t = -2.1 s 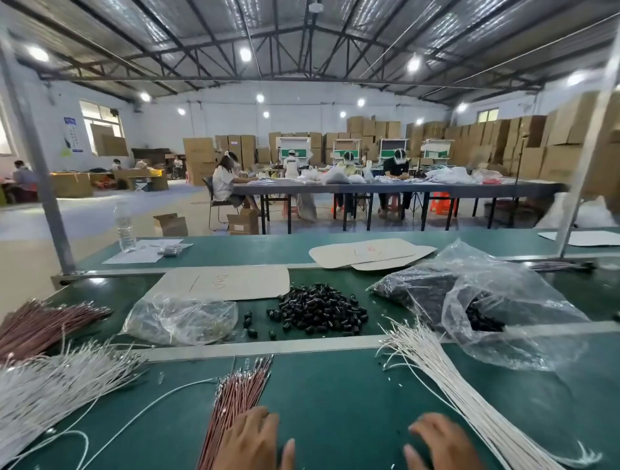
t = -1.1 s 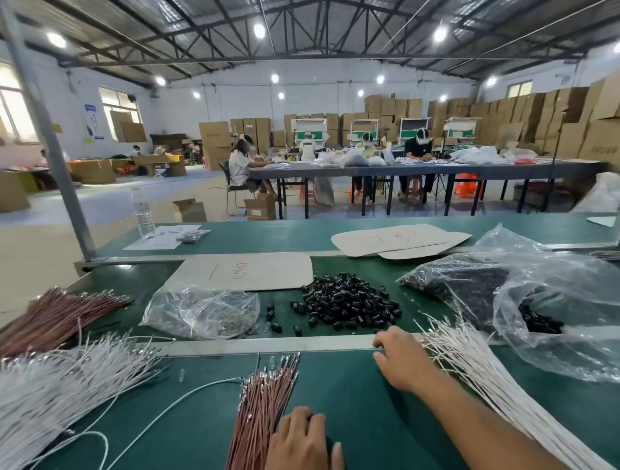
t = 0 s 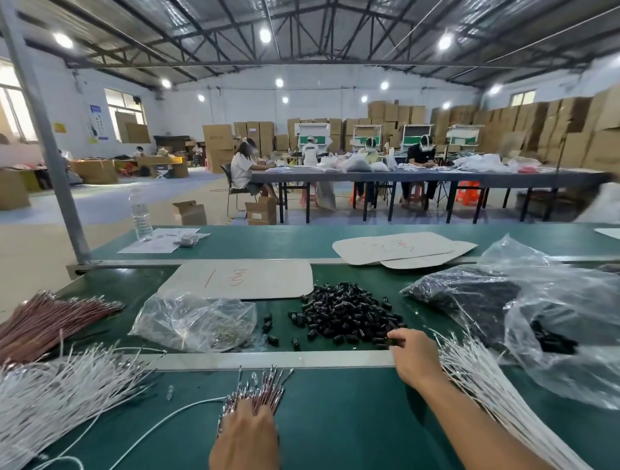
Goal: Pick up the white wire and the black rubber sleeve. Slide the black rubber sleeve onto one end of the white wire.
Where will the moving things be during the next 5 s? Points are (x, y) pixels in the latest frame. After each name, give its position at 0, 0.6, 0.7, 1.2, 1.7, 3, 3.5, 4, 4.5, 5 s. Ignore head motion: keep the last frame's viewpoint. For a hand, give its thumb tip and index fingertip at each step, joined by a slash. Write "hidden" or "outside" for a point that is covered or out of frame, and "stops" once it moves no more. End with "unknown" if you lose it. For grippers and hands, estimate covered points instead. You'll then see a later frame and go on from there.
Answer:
white wire: hidden hidden hidden (536, 401) (416, 448) outside outside outside outside outside
black rubber sleeve: (395, 342) (340, 439) (337, 442) (337, 451) hidden hidden hidden (331, 432) (342, 434) (338, 436)
left hand: (284, 408)/(277, 400) (338, 457)/(351, 442) (342, 456)/(351, 443) (352, 456)/(355, 440) outside (328, 441)/(333, 436) (325, 433)/(332, 416) (323, 432)/(332, 419) (338, 438)/(342, 428) (339, 444)/(335, 417)
right hand: (397, 347)/(389, 335) (484, 435)/(488, 418) (516, 442)/(516, 433) (534, 399)/(536, 419) (426, 367)/(413, 362) (360, 436)/(358, 443) (381, 408)/(374, 414) (366, 430)/(363, 435) (363, 437)/(360, 441) (361, 438)/(362, 449)

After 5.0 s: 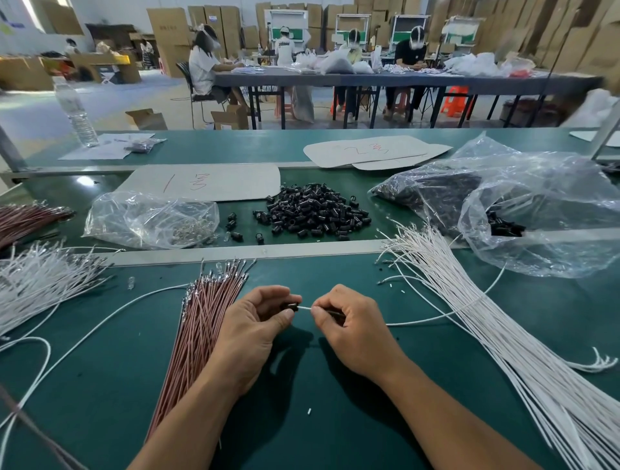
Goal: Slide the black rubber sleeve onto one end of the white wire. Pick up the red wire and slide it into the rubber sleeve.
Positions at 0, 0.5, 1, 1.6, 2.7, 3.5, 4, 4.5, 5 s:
white wire: (399, 325) (393, 331) (292, 290) (214, 342) (183, 343) (216, 340) stops
black rubber sleeve: (293, 307) (310, 315) (331, 292) (302, 309) (261, 288) (294, 309) stops
red wire: hidden hidden hidden hidden (412, 298) (406, 330) (403, 329) (398, 323) (387, 324)
left hand: (294, 314)/(290, 292) (304, 313)/(303, 312) (197, 282)/(203, 272) (299, 317)/(305, 298) (263, 293)/(268, 285) (291, 315)/(299, 304) stops
right hand: (313, 307)/(314, 315) (317, 316)/(303, 302) (332, 294)/(330, 289) (302, 305)/(300, 295) (453, 216)/(442, 189) (319, 300)/(313, 300) (316, 303)/(311, 301) (314, 304)/(309, 305) (309, 309)/(307, 312)

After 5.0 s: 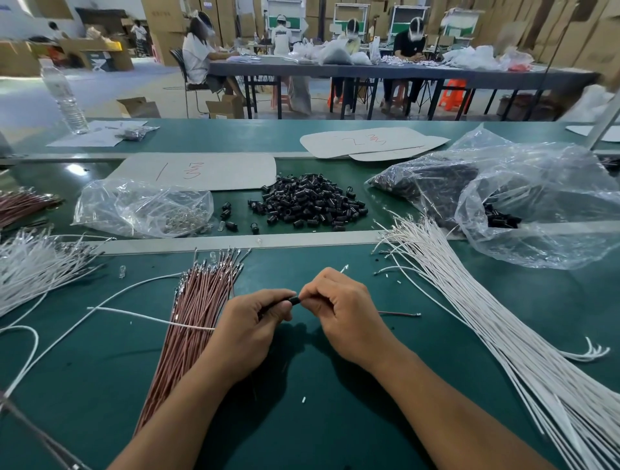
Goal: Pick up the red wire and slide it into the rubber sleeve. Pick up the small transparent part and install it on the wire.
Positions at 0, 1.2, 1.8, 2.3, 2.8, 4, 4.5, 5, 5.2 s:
white wire: (211, 329) (199, 315) (219, 314) (217, 315) (220, 319) hidden hidden (198, 316) (198, 315)
black rubber sleeve: (294, 300) (275, 297) (290, 301) (285, 299) (292, 303) hidden hidden hidden hidden
red wire: (384, 313) (303, 294) (308, 301) (315, 295) (306, 303) hidden hidden hidden hidden
clear bag of transparent parts: (144, 208) (144, 208) (144, 208) (144, 208) (144, 208) hidden hidden (228, 220) (228, 220)
left hand: (287, 305)/(298, 295) (273, 306)/(279, 297) (289, 309)/(294, 300) (288, 308)/(292, 298) (306, 306)/(307, 297) unknown
right hand: (305, 297)/(303, 300) (323, 292)/(317, 291) (316, 295)/(311, 292) (344, 276)/(341, 268) (308, 291)/(311, 291) unknown

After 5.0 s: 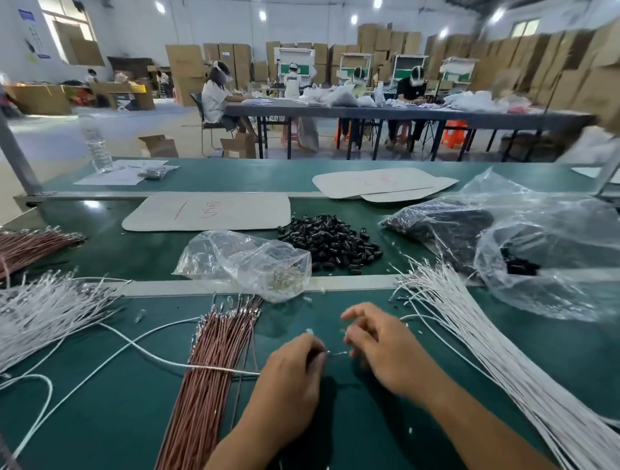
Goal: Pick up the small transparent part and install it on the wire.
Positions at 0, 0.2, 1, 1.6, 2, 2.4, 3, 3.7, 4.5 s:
white wire: (218, 369) (223, 371) (228, 367) (228, 369) (226, 368) (227, 369) (230, 370) (241, 383) (235, 383)
black rubber sleeve: hidden hidden hidden hidden hidden hidden hidden (333, 380) (322, 395)
small transparent part: hidden (333, 350) (336, 349) (338, 351) (336, 352) (338, 351) (327, 330) (339, 336) (341, 355)
left hand: (325, 352)/(326, 357) (325, 350)/(324, 359) (331, 348)/(329, 355) (331, 352)/(333, 358) (329, 355)/(336, 360) (333, 357)/(340, 355) (322, 339)/(325, 342) (338, 350)/(339, 349) (340, 369)/(337, 368)
right hand: (350, 327)/(340, 327) (353, 359)/(339, 357) (342, 350)/(337, 346) (342, 351)/(336, 346) (342, 352)/(335, 348) (342, 352)/(336, 347) (334, 347)/(331, 345) (334, 350)/(334, 350) (331, 370)/(333, 370)

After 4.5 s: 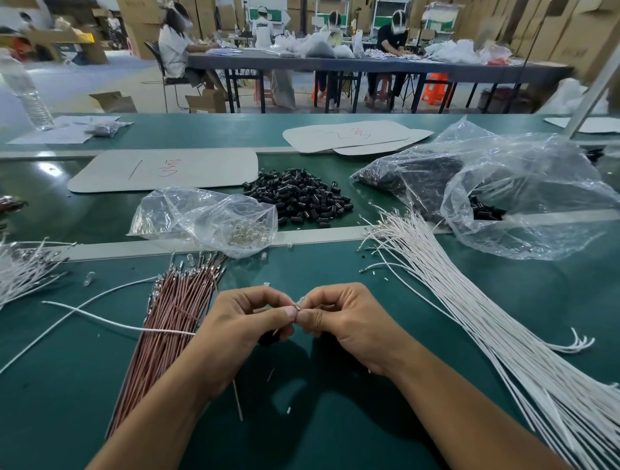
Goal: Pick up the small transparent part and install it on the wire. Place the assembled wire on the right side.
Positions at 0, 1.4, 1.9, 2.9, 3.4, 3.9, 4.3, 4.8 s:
white wire: (170, 331) (171, 329) (167, 321) hidden hidden (610, 306) stops
black rubber sleeve: (269, 338) (293, 305) (292, 291) (510, 285) (576, 284) stops
white wire: hidden hidden hidden hidden hidden (387, 270) (374, 291) (292, 318)
left hand: (299, 315)/(297, 315) (287, 307)/(283, 329) (290, 299)/(304, 298) (280, 312)/(274, 297) (240, 300)/(224, 301) (236, 300)/(224, 302) (257, 295)/(250, 286) (286, 313)/(283, 296)
right hand: (292, 318)/(294, 317) (303, 305)/(303, 298) (306, 292)/(292, 273) unknown

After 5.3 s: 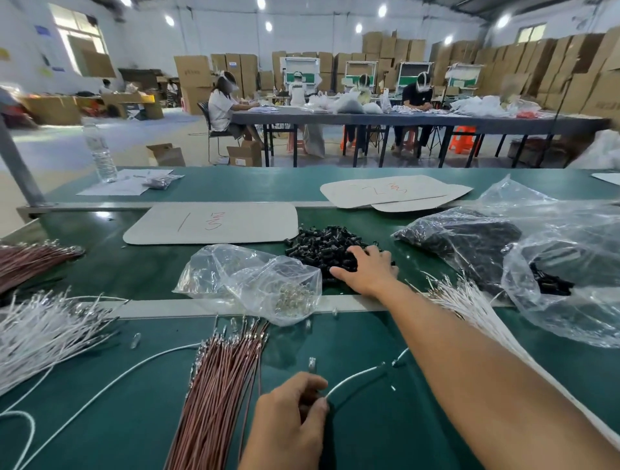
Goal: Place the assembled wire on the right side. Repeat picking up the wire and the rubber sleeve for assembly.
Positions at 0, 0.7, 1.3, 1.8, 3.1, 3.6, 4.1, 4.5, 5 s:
white wire: (334, 388) (356, 410) outside outside (495, 425) (499, 428) (498, 431) (333, 373) (207, 452)
handful of black rubber sleeves: (360, 264) (351, 343) (364, 351) stops
black rubber sleeve: hidden hidden hidden (323, 360) (339, 410) (345, 413) (360, 424) (394, 375) (293, 369)
left hand: (324, 400)/(334, 390) (343, 418)/(355, 410) (326, 355)/(336, 317) (330, 366)/(336, 343) (335, 416)/(344, 404) (348, 420)/(340, 417) (350, 422)/(343, 417) (219, 349)/(204, 355) (298, 376)/(302, 363)
right hand: (331, 268)/(348, 252) (334, 352)/(343, 332) (462, 413)/(464, 426) outside (359, 398)/(341, 387) (361, 403)/(349, 377) (341, 430)/(332, 402) (392, 382)/(383, 363) outside

